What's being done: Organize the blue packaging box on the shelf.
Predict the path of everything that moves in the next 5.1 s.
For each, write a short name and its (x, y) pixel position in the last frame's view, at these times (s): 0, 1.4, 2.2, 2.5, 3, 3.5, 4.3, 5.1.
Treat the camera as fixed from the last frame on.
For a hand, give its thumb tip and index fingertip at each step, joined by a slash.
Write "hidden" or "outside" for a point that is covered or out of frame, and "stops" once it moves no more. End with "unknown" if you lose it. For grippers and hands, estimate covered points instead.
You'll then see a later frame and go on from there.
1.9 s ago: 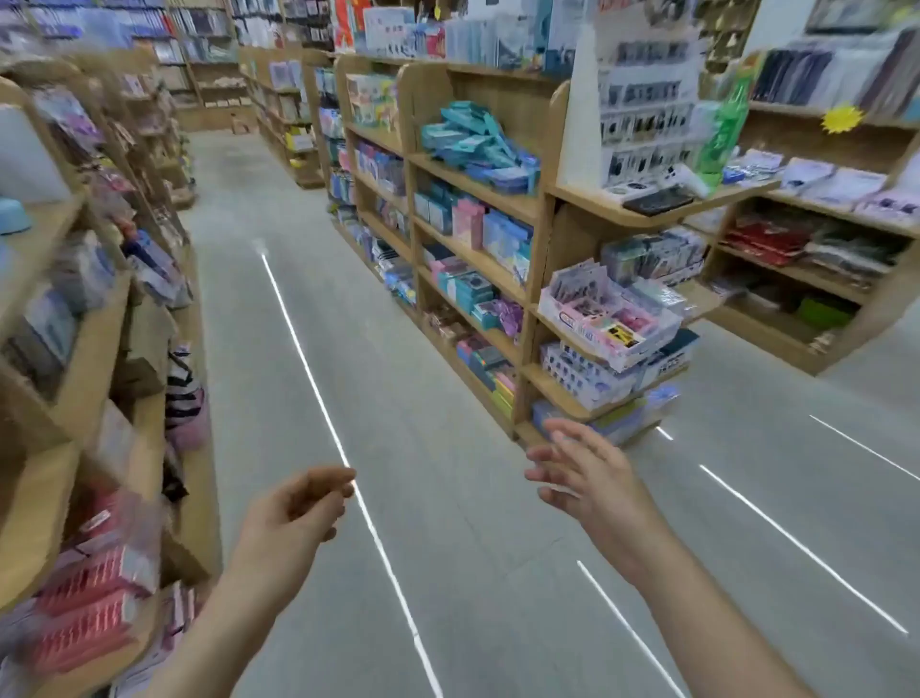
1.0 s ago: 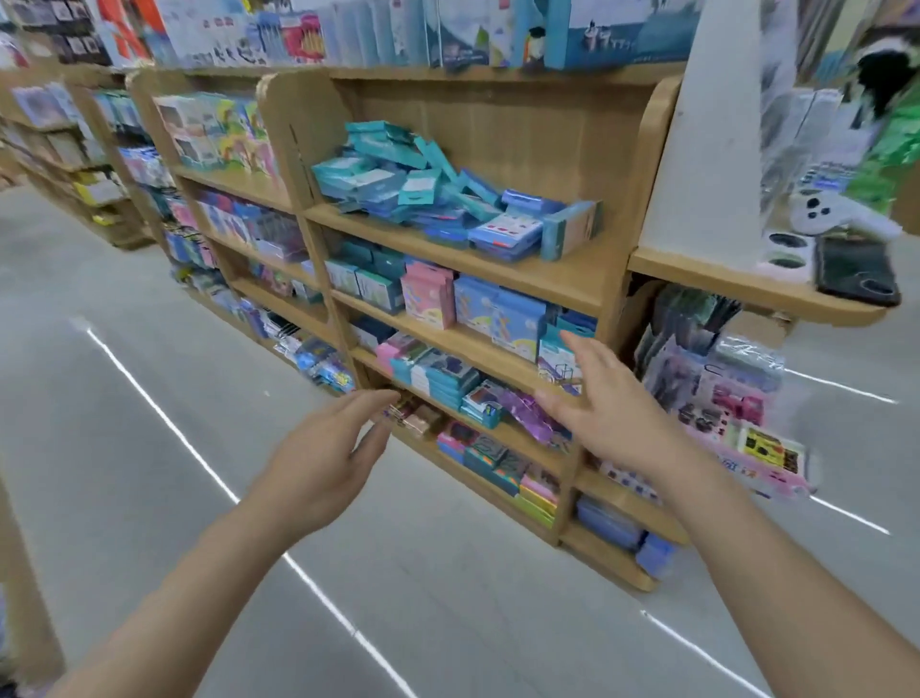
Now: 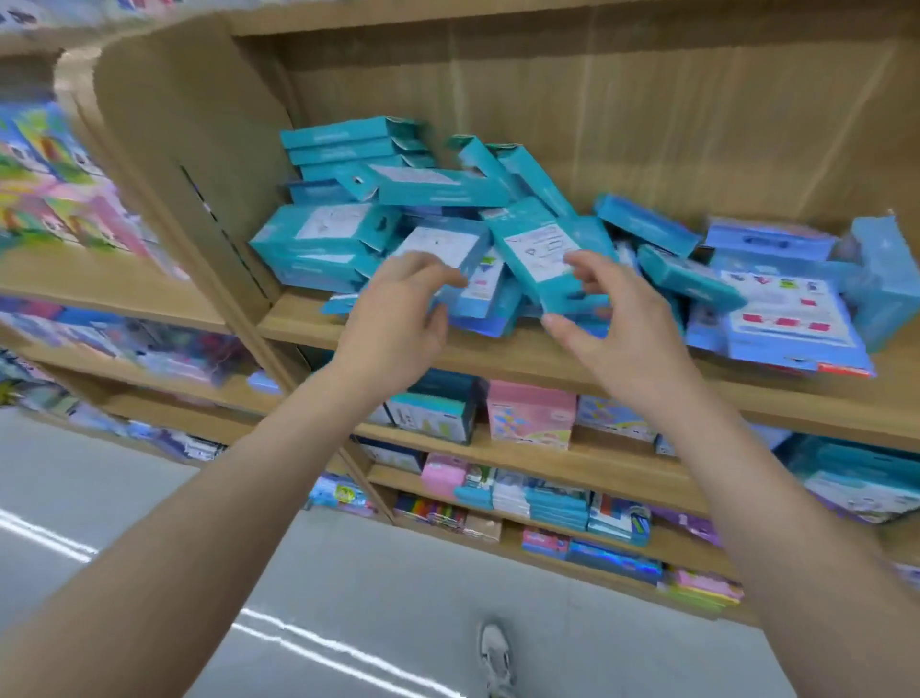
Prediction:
teal magnetic geometry box: (328, 227) (304, 200) (254, 201) (304, 180) (304, 286) (288, 335) (413, 352) (396, 321)
teal magnetic geometry box: (319, 268) (264, 209) (188, 101) (231, 78) (295, 152) (298, 165) (288, 240) (302, 234)
light blue math kit box: (438, 252) (412, 243) (343, 223) (383, 149) (365, 166) (409, 187) (407, 231) (384, 170)
left hand: (432, 306)/(457, 282) (276, 226)/(277, 174) (233, 155)/(230, 133) (263, 112)/(273, 81) (315, 200)/(307, 132) (330, 210)/(331, 154) (297, 269)/(322, 246) (329, 263)/(340, 215)
right hand: (542, 318)/(561, 259) (377, 259)/(392, 228) (319, 156)/(317, 186) (346, 135)/(338, 157) (338, 171)/(375, 169) (354, 224)/(400, 212) (435, 201)/(475, 207) (412, 139)/(399, 143)

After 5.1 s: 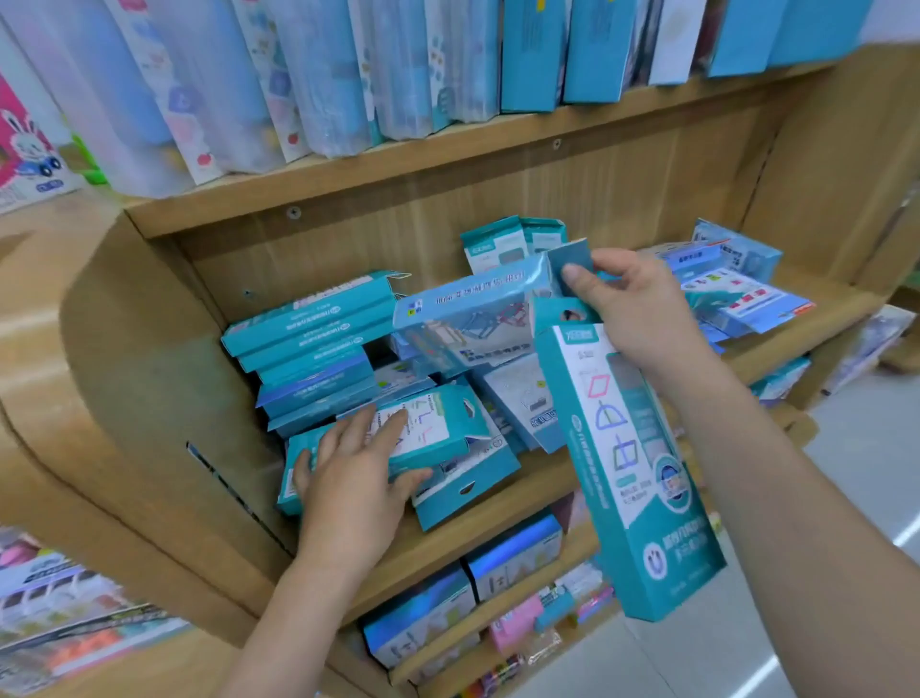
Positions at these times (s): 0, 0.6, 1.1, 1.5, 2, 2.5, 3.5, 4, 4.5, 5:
teal magnetic geometry box: (627, 453) (443, 326) (403, 424) (384, 422) stops
teal magnetic geometry box: (391, 439) (435, 443) (435, 443) (435, 443) (435, 443) hidden hidden hidden hidden hidden
teal magnetic geometry box: (599, 332) (599, 332) (599, 332) (599, 332) (599, 332) (593, 310) (548, 384) stops
light blue math kit box: (486, 314) (534, 222) (568, 326) (577, 459) (489, 255) (470, 275) stops
Deli box with colorful shapes window: (612, 277) (612, 277) (612, 277) (612, 277) (612, 277) (612, 277) (648, 228) (605, 240) (588, 270) (577, 257)
teal magnetic geometry box: (678, 299) (678, 299) (678, 299) (678, 299) (678, 299) (678, 299) (680, 285) (732, 218) (744, 196) (756, 188)
left hand: (427, 455)/(398, 393) (413, 406)/(403, 339) (425, 455)/(398, 364) (513, 528)/(538, 390) (484, 312)/(443, 222) (575, 311)/(588, 300) (611, 197)/(617, 207) (568, 195)/(575, 201) (546, 225)/(558, 213) (720, 272)/(715, 154)
right hand: (562, 267)/(552, 275) (619, 216)/(604, 234) (658, 348)/(655, 372) (654, 410)/(673, 449) (628, 297)/(623, 269) (573, 340)/(580, 300) (674, 295)/(669, 274) (754, 189)/(771, 205) (769, 151)/(787, 163) (792, 131)/(785, 140)

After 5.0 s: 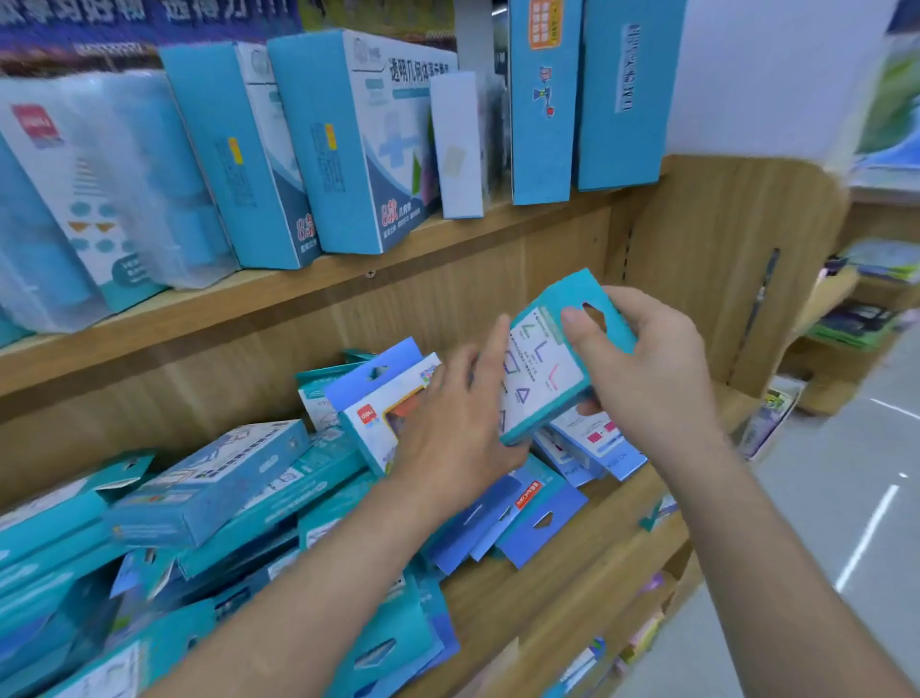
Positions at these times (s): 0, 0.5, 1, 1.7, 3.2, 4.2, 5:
teal magnetic geometry box: (549, 357) (480, 393) (576, 362) (617, 279) (605, 285) stops
light blue math kit box: (606, 361) (606, 361) (606, 361) (698, 353) (668, 319) (654, 330) (624, 335)
blue area-learning kit box: (543, 369) (543, 369) (543, 369) (543, 369) (543, 369) (489, 327) (470, 394)
left hand: (539, 444)/(506, 309) (492, 375)/(488, 370) (585, 348)/(580, 326) (606, 274)/(596, 251) (653, 333)/(642, 319) (474, 309)/(469, 322) (454, 343)/(449, 349)
right hand: (568, 299)/(565, 306) (535, 427)/(541, 387) (645, 358)/(652, 330) (710, 375)/(719, 367) (669, 371)/(669, 306) (637, 364)/(634, 309) (585, 389)/(596, 334)

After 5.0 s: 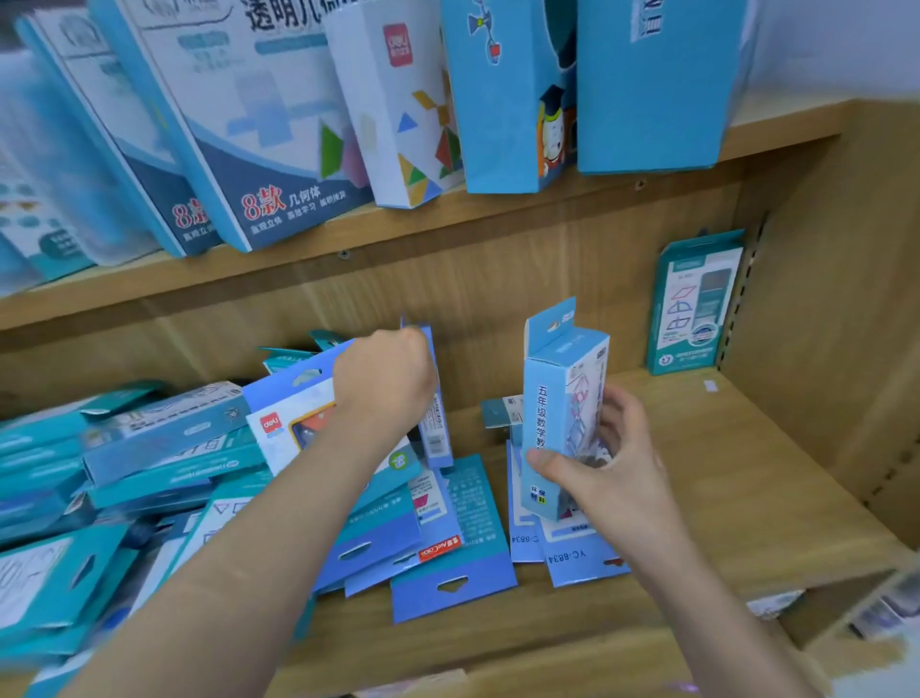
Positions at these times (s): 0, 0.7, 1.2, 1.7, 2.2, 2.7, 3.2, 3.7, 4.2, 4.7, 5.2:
light blue math kit box: (562, 413) (491, 473) (508, 472) (508, 472) (508, 472) (508, 472) (508, 472) (508, 472) (473, 458) (447, 459) (395, 455)
blue area-learning kit box: (431, 410) (432, 381) stops
light blue math kit box: (503, 413) (503, 413) (551, 403) (626, 369) (597, 327) (566, 355) (569, 353) (564, 311) stops
blue area-learning kit box: (578, 535) (578, 535) (578, 535) (578, 535) (578, 535) (578, 535) (594, 494) (591, 444) (568, 371) (489, 364) (484, 384)
left hand: (403, 352)/(403, 358) (473, 452)/(463, 442) (470, 468)/(491, 449) (637, 370)/(603, 322) (603, 308)/(576, 301) (559, 343)/(533, 317) (574, 383)/(560, 323) (536, 414)/(541, 430) (455, 447)/(414, 402) (436, 473)/(411, 437) (398, 477)/(377, 422)
right hand: (530, 457)/(585, 385) (475, 505)/(470, 397) (595, 375)/(603, 376) (676, 398)/(648, 409) (684, 398)/(688, 354) (609, 473)/(626, 406) (629, 472)/(611, 439) (628, 453)/(618, 391) (586, 361)/(620, 361) (483, 371)/(511, 373) (493, 422)/(512, 402)

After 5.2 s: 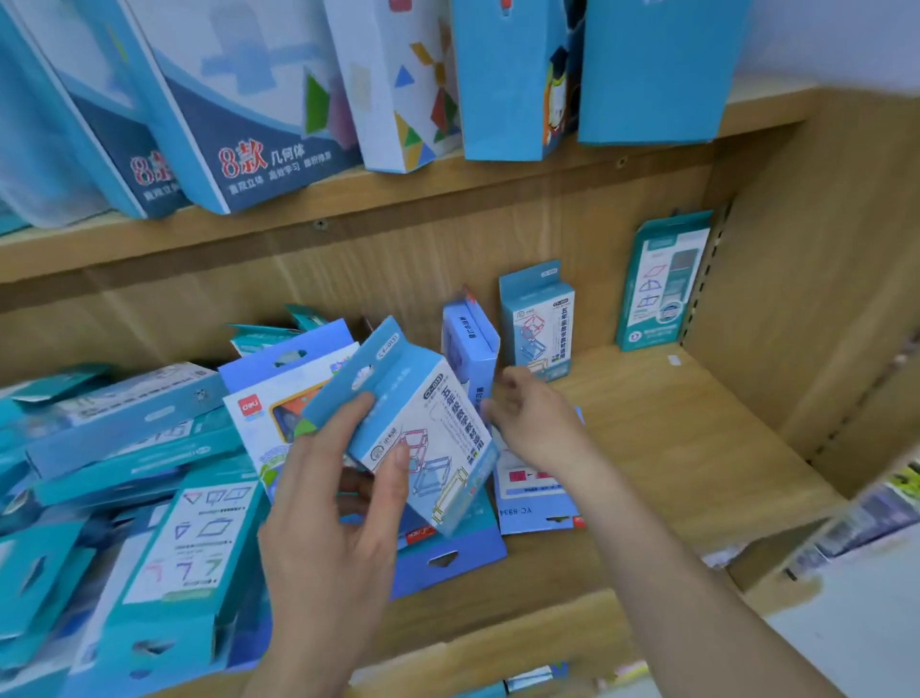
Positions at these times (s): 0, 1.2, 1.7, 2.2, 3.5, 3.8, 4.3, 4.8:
light blue math kit box: (414, 429) (564, 334) (549, 334) (552, 338) (556, 328) stops
blue area-learning kit box: (471, 350) (471, 350) (471, 350) (471, 350) (471, 350) (471, 350) (471, 396) (512, 383)
blue area-learning kit box: (535, 486) (535, 486) (535, 486) (535, 486) (580, 460) (585, 460) (603, 419) (630, 421)
left hand: (405, 453)/(380, 398) (540, 369)/(509, 330) (531, 361)/(510, 335) (538, 346)/(519, 332) (537, 422)/(531, 401) (544, 429)/(542, 414) (432, 463)/(455, 403) (506, 357)/(500, 311)
right hand: (479, 398)/(495, 378) (578, 355)/(574, 340) (568, 344)/(557, 307) (581, 345)/(568, 304) (637, 408)/(629, 393) (642, 409)/(646, 400) (660, 390)/(658, 383) (697, 365)/(667, 354)

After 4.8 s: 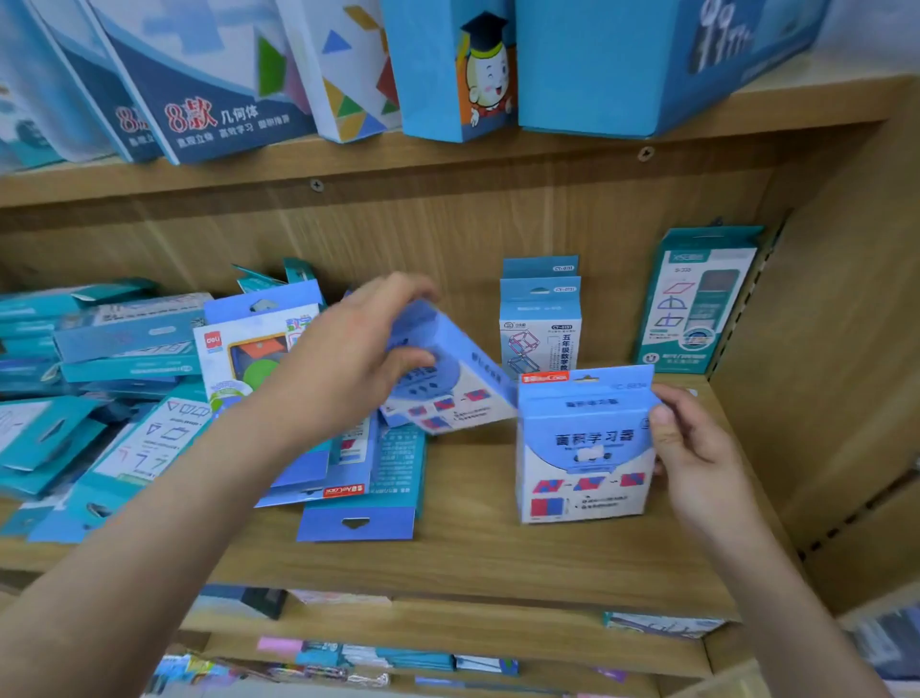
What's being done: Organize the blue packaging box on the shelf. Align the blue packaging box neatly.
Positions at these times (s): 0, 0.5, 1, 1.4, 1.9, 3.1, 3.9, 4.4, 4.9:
teal magnetic geometry box: (144, 453) (144, 453) (144, 453) (144, 453) (144, 453) (144, 453) (179, 436) outside outside
Deli box with colorful shapes window: (263, 353) (263, 353) (263, 353) (263, 353) (263, 353) (258, 369) (262, 458) (271, 414) (141, 432)
blue area-learning kit box: (446, 374) (479, 426) (519, 400) (504, 397) (501, 384) (469, 388) stops
blue area-learning kit box: (585, 446) (567, 463) (538, 475) (499, 461) (497, 456) (477, 464) stops
left hand: (432, 347)/(433, 298) (541, 386)/(538, 339) (536, 490)/(511, 371) (476, 480)/(487, 376) (464, 492)/(455, 361) (238, 398)/(221, 354) (145, 508)/(127, 439) outside outside
right hand: (655, 404)/(634, 383) (635, 428)/(621, 410) (589, 464)/(595, 398) (518, 477)/(555, 379) (503, 473)/(543, 361) (285, 399)/(324, 341) (289, 407)/(297, 351) (291, 402)/(313, 395) (98, 377)/(101, 301)

